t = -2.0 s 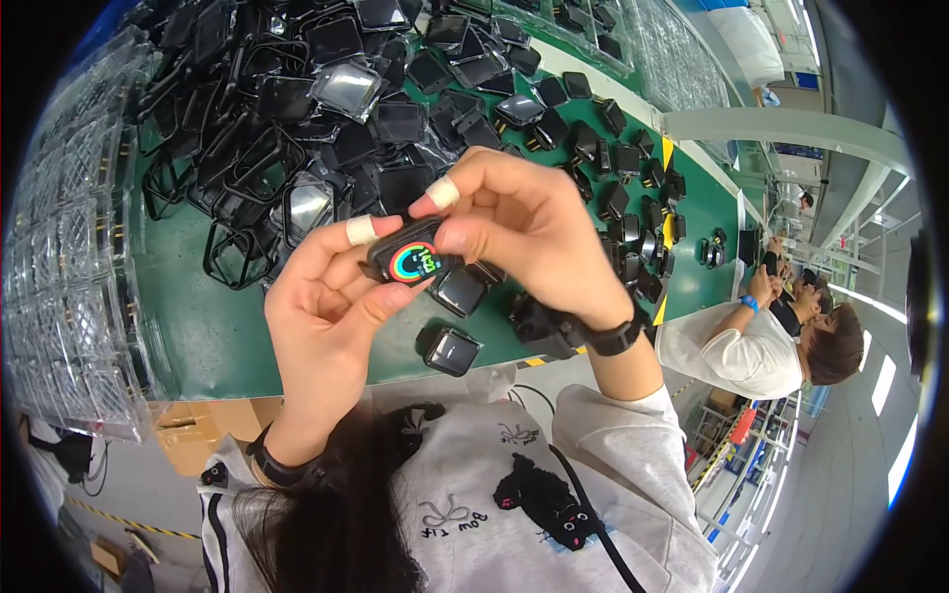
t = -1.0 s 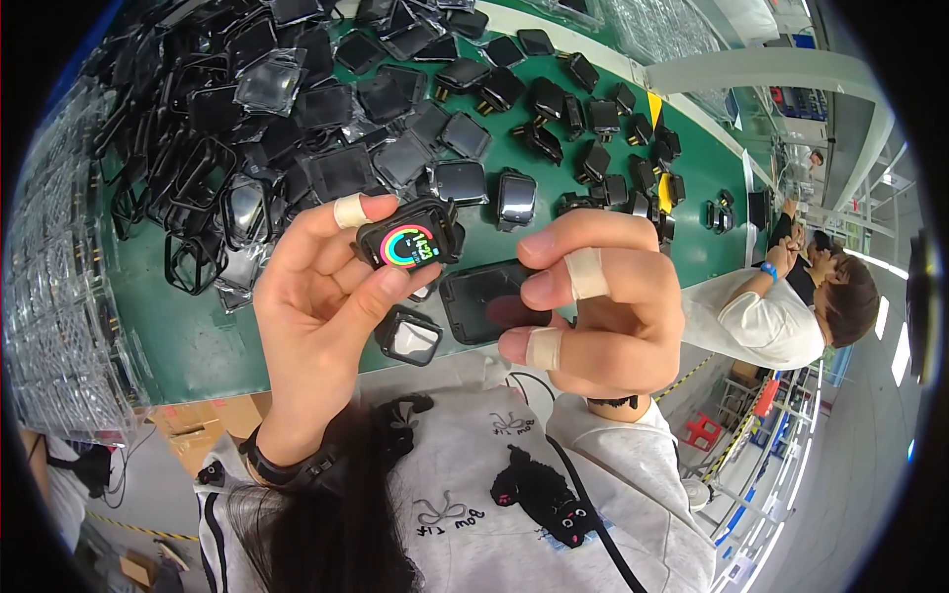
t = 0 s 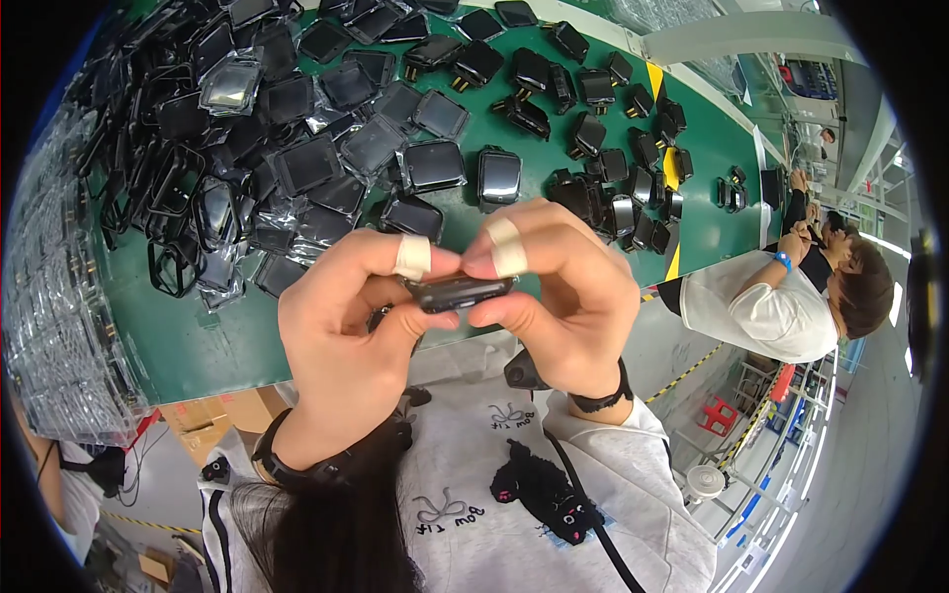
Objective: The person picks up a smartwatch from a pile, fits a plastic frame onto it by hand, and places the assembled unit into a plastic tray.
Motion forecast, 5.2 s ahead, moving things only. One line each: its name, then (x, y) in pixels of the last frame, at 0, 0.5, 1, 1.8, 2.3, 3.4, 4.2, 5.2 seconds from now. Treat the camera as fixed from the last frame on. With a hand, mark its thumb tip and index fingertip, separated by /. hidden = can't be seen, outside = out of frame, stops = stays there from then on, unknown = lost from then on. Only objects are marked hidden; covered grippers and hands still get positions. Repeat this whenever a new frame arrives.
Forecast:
black smartwatch body: (457, 295) (465, 323) (466, 277) (465, 286) stops
black smartwatch body: hidden hidden hidden (150, 197) (221, 212) (363, 207) (395, 253) (340, 219)
black watch frame with clear cover: (461, 291) (470, 320) (467, 277) (465, 286) stops
left hand: (444, 308)/(440, 259) (459, 319)/(453, 295) (439, 266)/(433, 220) (146, 201)/(139, 167) (224, 228)/(206, 166) (333, 243)/(334, 145) (380, 256)/(394, 198) (312, 227)/(317, 168)
right hand: (462, 310)/(486, 264) (459, 345)/(487, 299) (557, 210)/(578, 163) (281, 47)/(242, 24) (413, 115)/(350, 79) (419, 157)/(415, 129) (427, 267)/(421, 239) (488, 263)/(504, 259)

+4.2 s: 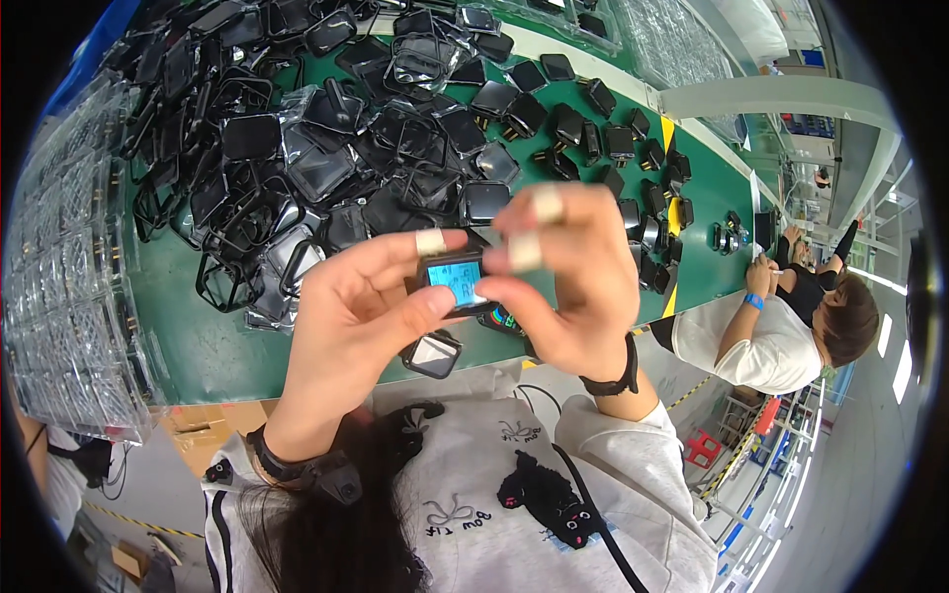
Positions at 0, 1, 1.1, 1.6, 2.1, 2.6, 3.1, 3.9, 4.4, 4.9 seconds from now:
black smartwatch body: (455, 282) (406, 246) (421, 251) (481, 270) (484, 290) (486, 330) (561, 252) hidden hidden hidden
black smartwatch body: hidden hidden hidden hidden hidden hidden hidden (415, 267) (371, 209) (433, 262)
black watch frame with clear cover: hidden (523, 275) (525, 296) (501, 283) (495, 298) (497, 331) (567, 254) hidden hidden hidden
left hand: (441, 283)/(450, 231) (385, 250)/(384, 194) (402, 256)/(399, 194) (470, 316)/(474, 228) (477, 320)/(486, 250) (483, 333)/(491, 313) (469, 281)/(466, 242) (416, 280)/(409, 208) (367, 238)/(345, 171) (427, 290)/(420, 213)
right hand: (483, 296)/(486, 273) (539, 297)/(561, 296) (537, 318)/(562, 317) (516, 307)/(541, 272) (492, 318)/(513, 276) (488, 340)/(520, 314) (577, 278)/(598, 247) (475, 225)/(469, 181) (465, 211)/(470, 193) (467, 247)/(472, 212)

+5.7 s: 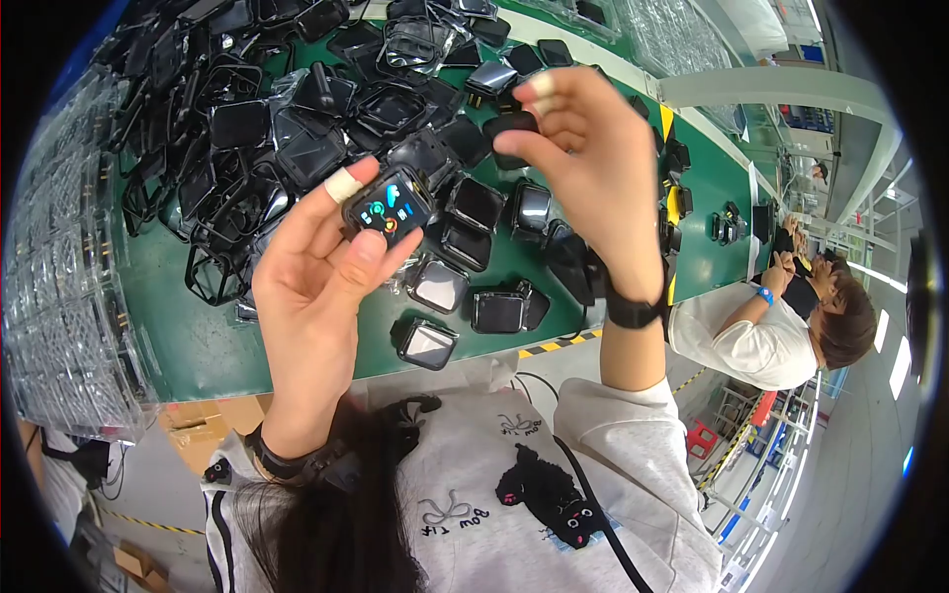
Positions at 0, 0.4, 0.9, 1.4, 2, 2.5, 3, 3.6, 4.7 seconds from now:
black smartwatch body: (389, 209) (417, 214) (450, 233) (481, 251) (491, 295) (507, 331) (528, 318) (534, 288) (534, 288)
black watch frame with clear cover: (512, 138) (476, 262) (470, 270) (490, 262) (494, 299) (509, 331) (531, 318) (582, 278) hidden
left hand: (389, 233)/(366, 163) (435, 269)/(386, 159) unknown
right hand: (499, 157)/(513, 115) (470, 248)/(489, 199) (531, 255)/(521, 254) (506, 283)/(528, 227) (504, 321)/(524, 253) (512, 351)/(542, 308) (542, 323)/(558, 299) (603, 237)/(624, 207) (395, 218)/(389, 193)

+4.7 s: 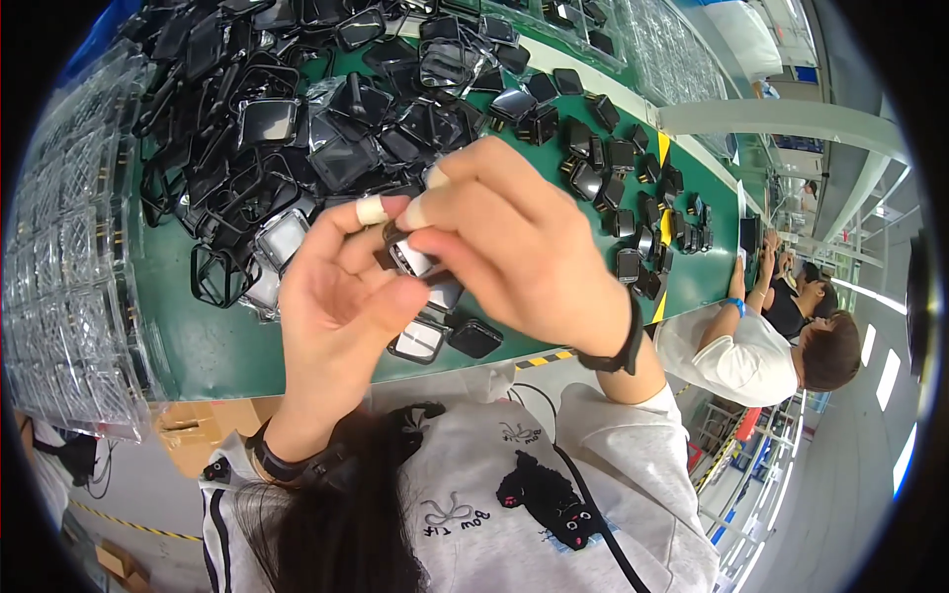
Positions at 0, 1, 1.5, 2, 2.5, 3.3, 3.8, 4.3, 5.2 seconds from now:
black smartwatch body: (415, 252) (404, 210) (466, 236) (506, 281) (522, 304) (540, 287) (511, 288) stops
black smartwatch body: hidden hidden hidden hidden hidden hidden hidden (432, 233) (421, 217)
black watch frame with clear cover: hidden (455, 252) (497, 324) (508, 289) (514, 304) (532, 286) (505, 288) stops
left hand: (412, 270)/(390, 199) (402, 247)/(364, 165) (459, 276)/(426, 184) (504, 320)/(499, 235) (494, 310)/(494, 277) (502, 301)/(488, 233) (477, 299)/(472, 265) (429, 235)/(426, 170) (424, 250)/(410, 178)
right hand: (434, 231)/(433, 207) (460, 277)/(448, 216) (531, 314)/(543, 300) (508, 282)/(536, 244) (509, 323)/(534, 281) (526, 299)/(551, 258) (582, 189)/(603, 157) (515, 133)/(516, 78) (504, 169)/(485, 146)

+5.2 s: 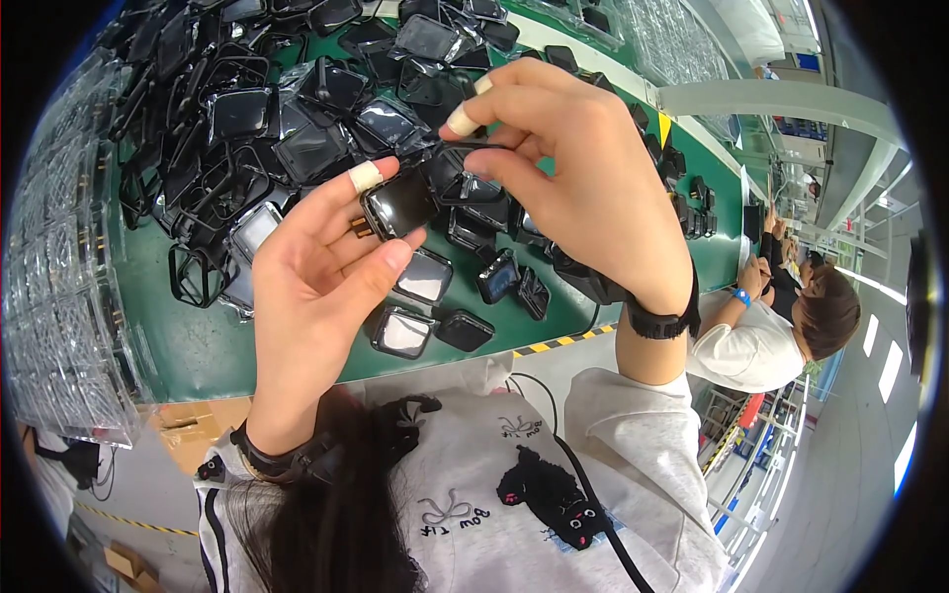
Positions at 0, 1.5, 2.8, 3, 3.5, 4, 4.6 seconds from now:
black smartwatch body: (399, 205) (363, 269) (452, 239) (461, 246) (453, 254) (472, 297) (480, 256)
black watch frame with clear cover: hidden (424, 27) (502, 273) (472, 251) (461, 259) (472, 297) (482, 258)
left hand: (402, 239)/(387, 163) (418, 331)/(363, 191) (451, 286)/(446, 187) (454, 293)/(449, 194) (468, 299)/(449, 203) (457, 297)/(455, 266) (470, 275)/(459, 220)
right hand: (489, 150)/(467, 126) (451, 25)/outside (515, 275)/(514, 217) (491, 261)/(496, 206) (471, 257)/(483, 216) (469, 312)/(493, 276) (478, 291)/(506, 228)

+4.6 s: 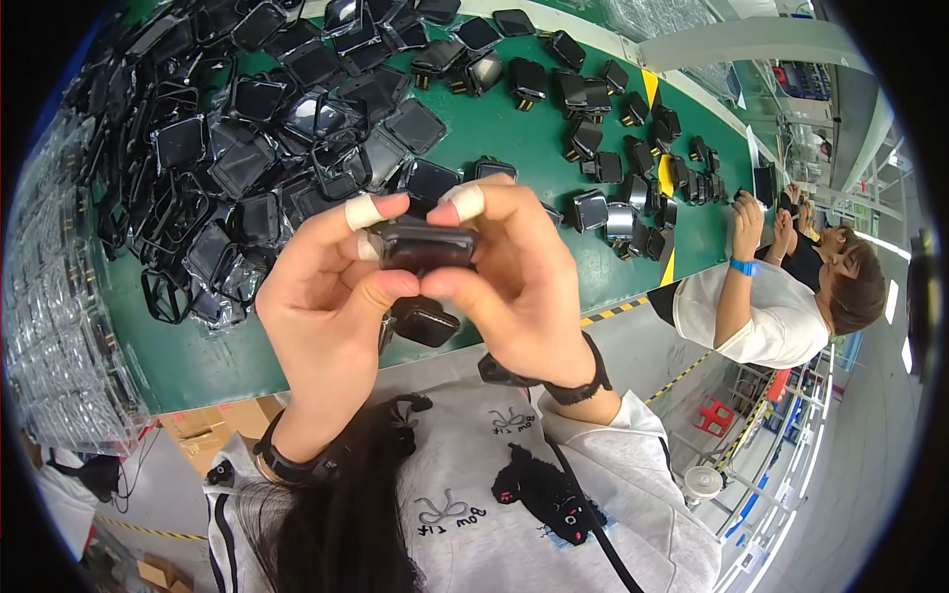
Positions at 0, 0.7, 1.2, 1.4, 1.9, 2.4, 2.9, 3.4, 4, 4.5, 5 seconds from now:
black smartwatch body: (426, 246) (421, 252) (381, 228) (379, 235) (379, 235) (379, 235) (379, 235) (379, 235) (379, 235) hidden hidden
black smartwatch body: hidden hidden hidden hidden (343, 177) (279, 212) (332, 246) (300, 230) (246, 220) (308, 196) (354, 216)
black watch frame with clear cover: (429, 248) (421, 252) (381, 228) (379, 235) (379, 235) (379, 235) (379, 235) (379, 235) (379, 235) hidden hidden
black watch frame with clear cover: hidden hidden hidden hidden hidden hidden hidden hidden (345, 31) (384, 241) (423, 272)
left hand: (413, 268)/(392, 210) (383, 256)/(379, 214) (357, 244)/(332, 204) (362, 240)/(319, 167) (266, 214)/(306, 150) (254, 231)/(260, 194) (310, 270)/(304, 179) (289, 262)/(286, 178) (245, 251)/(231, 168) (320, 245)/(283, 141) (366, 267)/(319, 156)
right hand: (423, 285)/(440, 211) (439, 262)/(436, 231) (496, 60)/(505, 29) (483, 91)/(478, 43) (409, 162)/(376, 105) (374, 167)/(351, 124) (324, 220)/(289, 191) (287, 205)/(257, 184) outside (447, 209)/(401, 194) (459, 298)/(433, 323)

